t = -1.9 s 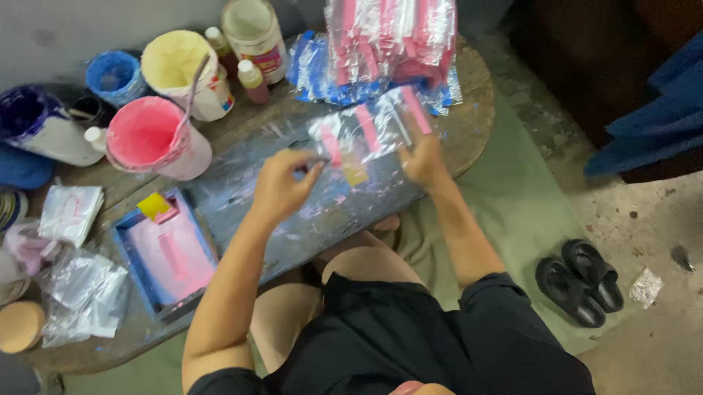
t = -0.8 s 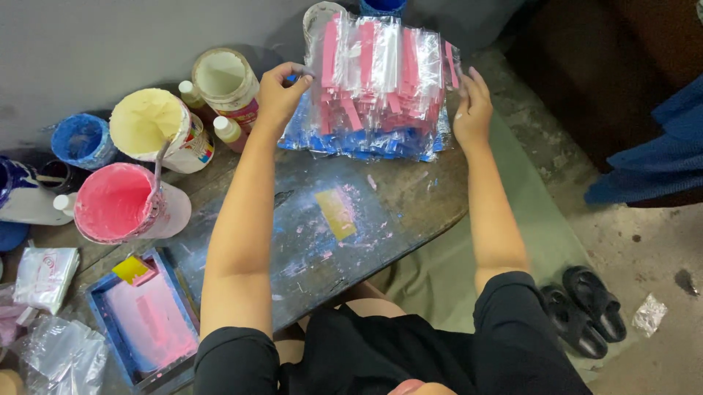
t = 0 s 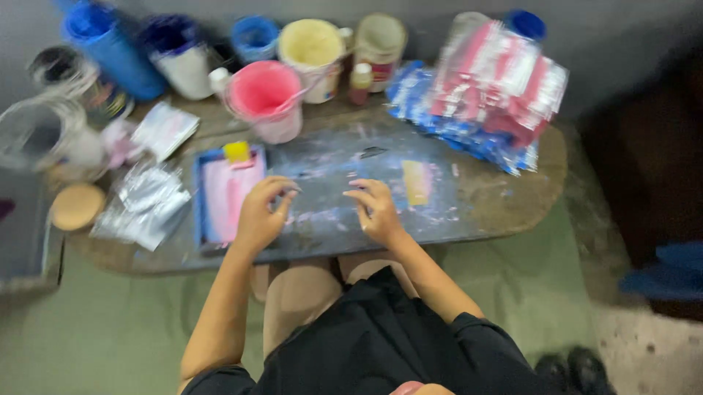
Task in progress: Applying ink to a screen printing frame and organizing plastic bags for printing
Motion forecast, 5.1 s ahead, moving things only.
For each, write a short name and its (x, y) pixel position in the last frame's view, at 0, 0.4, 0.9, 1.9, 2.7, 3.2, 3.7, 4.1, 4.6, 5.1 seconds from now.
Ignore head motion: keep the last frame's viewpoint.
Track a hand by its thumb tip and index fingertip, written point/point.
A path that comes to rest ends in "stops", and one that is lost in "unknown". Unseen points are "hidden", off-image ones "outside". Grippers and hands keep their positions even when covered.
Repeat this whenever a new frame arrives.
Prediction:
clear plastic bag strip: hidden hidden (171, 170) (158, 173) (173, 212) (337, 173) (359, 189) (358, 186) (349, 182) (346, 182)
left hand: (294, 194)/(297, 190) (162, 202)/(155, 195) (158, 178)/(147, 173) (166, 173)/(158, 171) (171, 173)/(171, 171) (166, 172)/(160, 169) (159, 179)/(162, 171) (336, 237)/(326, 203) (330, 204)/(313, 184) (334, 204)/(314, 178)
right hand: (358, 198)/(345, 195) (240, 199)/(230, 197) (176, 166)/(159, 159) (164, 175)/(164, 176) (222, 235)/(221, 243) (351, 162)/(358, 164) (425, 182)/(440, 160) (423, 188)/(415, 182) (394, 194)/(394, 188) (398, 191)/(397, 180)

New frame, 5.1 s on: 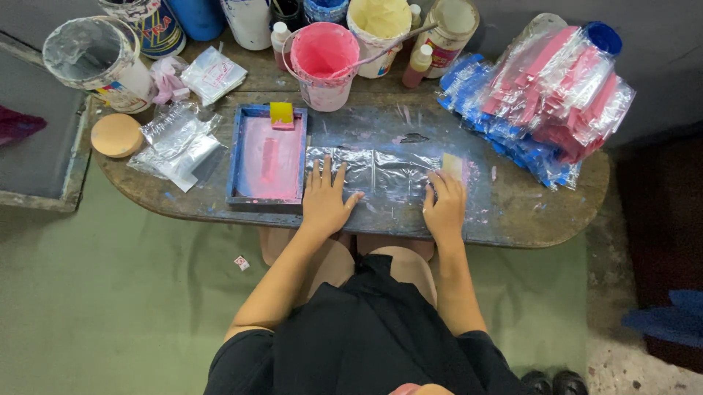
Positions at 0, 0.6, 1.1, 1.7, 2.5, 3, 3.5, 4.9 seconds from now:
blue screen printing frame: (269, 156) (269, 156) (269, 156) (269, 156) (269, 156) (269, 156) (269, 156) (313, 162)
left hand: (363, 195)/(343, 165) (365, 194)/(351, 161) (366, 196)/(350, 162) (363, 193)/(337, 160) (361, 183)/(334, 160) (285, 165)/(317, 132) (289, 173)/(328, 142) (276, 207)/(275, 190)
right hand: (428, 187)/(429, 175) (408, 191)/(425, 166) (390, 192)/(407, 164) (405, 190)/(425, 164) (421, 184)/(431, 171) (418, 186)/(427, 166) (337, 229)/(333, 194) (354, 193)/(356, 179)

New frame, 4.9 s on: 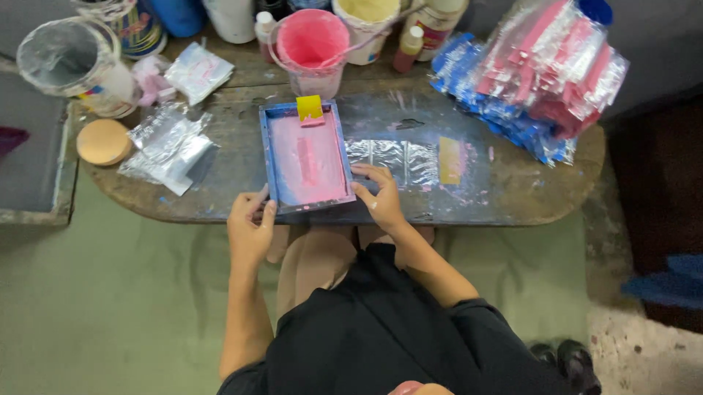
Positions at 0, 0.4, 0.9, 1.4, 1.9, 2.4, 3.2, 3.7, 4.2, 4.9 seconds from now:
blue screen printing frame: (306, 156) (381, 159) (426, 160) (436, 159) (426, 159) (430, 159) (424, 159) stops
yellow squeegee: (310, 109) (310, 109) (310, 109) (310, 109) (310, 109) (310, 109) (431, 116) (423, 136) (420, 152) (421, 162)
left hand: (273, 205)/(270, 188) (352, 205)/(348, 188) (392, 196)/(390, 180) (403, 199)/(401, 180) (395, 199)/(392, 182) (394, 193)/(386, 176) (394, 185)/(395, 139) stops
right hand: (351, 185)/(352, 170) (420, 189)/(420, 177) (459, 192)/(460, 179) (472, 192)/(470, 180) (462, 191)/(461, 179) (468, 186)/(477, 171) (437, 119)/(431, 102) (428, 139)/(426, 138) (424, 157)/(423, 155) (425, 166)/(423, 163)

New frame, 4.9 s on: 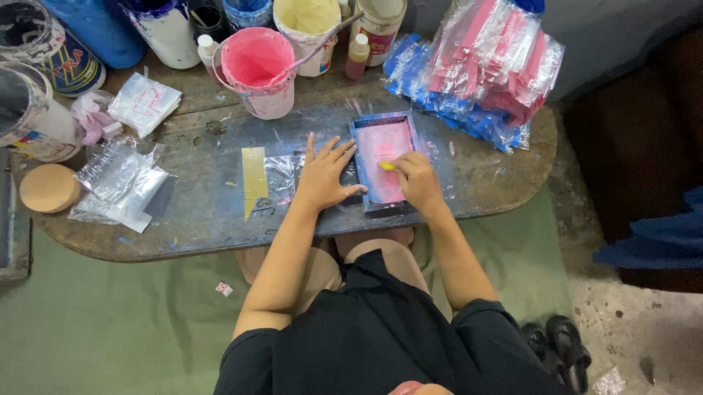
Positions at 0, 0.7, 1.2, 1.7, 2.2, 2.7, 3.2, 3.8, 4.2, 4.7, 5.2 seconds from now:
yellow squeegee: (387, 166) (387, 132) (377, 146) (386, 180) (394, 139) (395, 158) (401, 191) (392, 126) (402, 151) (408, 188) (394, 190)
right hand: (393, 168)/(391, 166) (394, 136)/(388, 133) (388, 148)/(376, 147) (403, 182)/(386, 179) (408, 136)/(400, 139) (407, 158)/(396, 157) (414, 194)/(401, 191) (399, 124)/(398, 127) (414, 150)/(406, 152) (422, 192)/(412, 187) (399, 192)/(398, 189)

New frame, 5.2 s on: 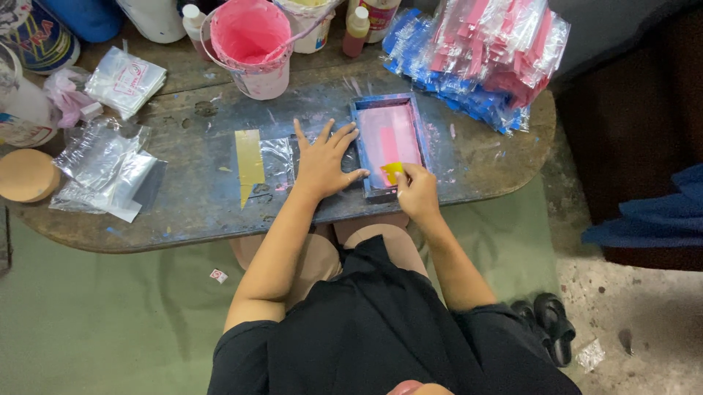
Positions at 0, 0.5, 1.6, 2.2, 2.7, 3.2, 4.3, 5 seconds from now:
blue screen printing frame: (391, 145) (391, 145) (391, 145) (392, 144) (394, 144) (396, 143) (422, 134) (356, 147)
yellow squeegee: (393, 172) (389, 106) (341, 106) stops
left hand: (365, 172)/(357, 132) (366, 173)/(359, 133) (347, 153)/(342, 137) (295, 176)/(289, 160) (291, 178)/(284, 156) (293, 176)/(284, 157) (286, 171)/(278, 159) (287, 173)/(281, 161)
right hand: (397, 174)/(396, 171) (392, 104)/(394, 97) (421, 187)/(423, 179) (365, 196)/(373, 188) (369, 194)/(378, 189) (375, 194)/(384, 190) (400, 183)/(410, 181) (331, 202)/(337, 193)

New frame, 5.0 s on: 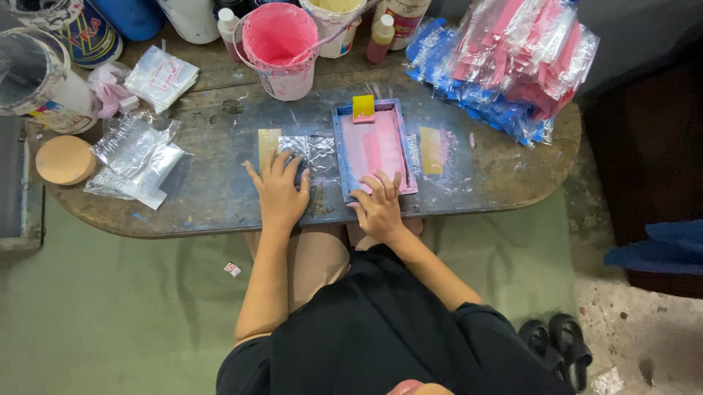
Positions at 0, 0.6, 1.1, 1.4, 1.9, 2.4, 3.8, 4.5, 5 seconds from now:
yellow squeegee: (364, 108) (364, 108) (364, 108) (364, 108) (364, 108) (364, 108) (371, 169) (365, 177) (361, 130)
left hand: (305, 172)/(300, 160) (305, 172)/(301, 161) (306, 172)/(301, 161) (305, 171)/(301, 162) (306, 172)/(301, 162) (343, 185)/(337, 152) stops
right hand: (347, 203)/(353, 195) (340, 202)/(347, 195) (341, 203)/(350, 197) (341, 203)/(351, 198) (342, 206)/(349, 199) (402, 133)/(401, 125) (379, 170)/(380, 169) (373, 184)/(374, 181) (367, 130)/(366, 130)

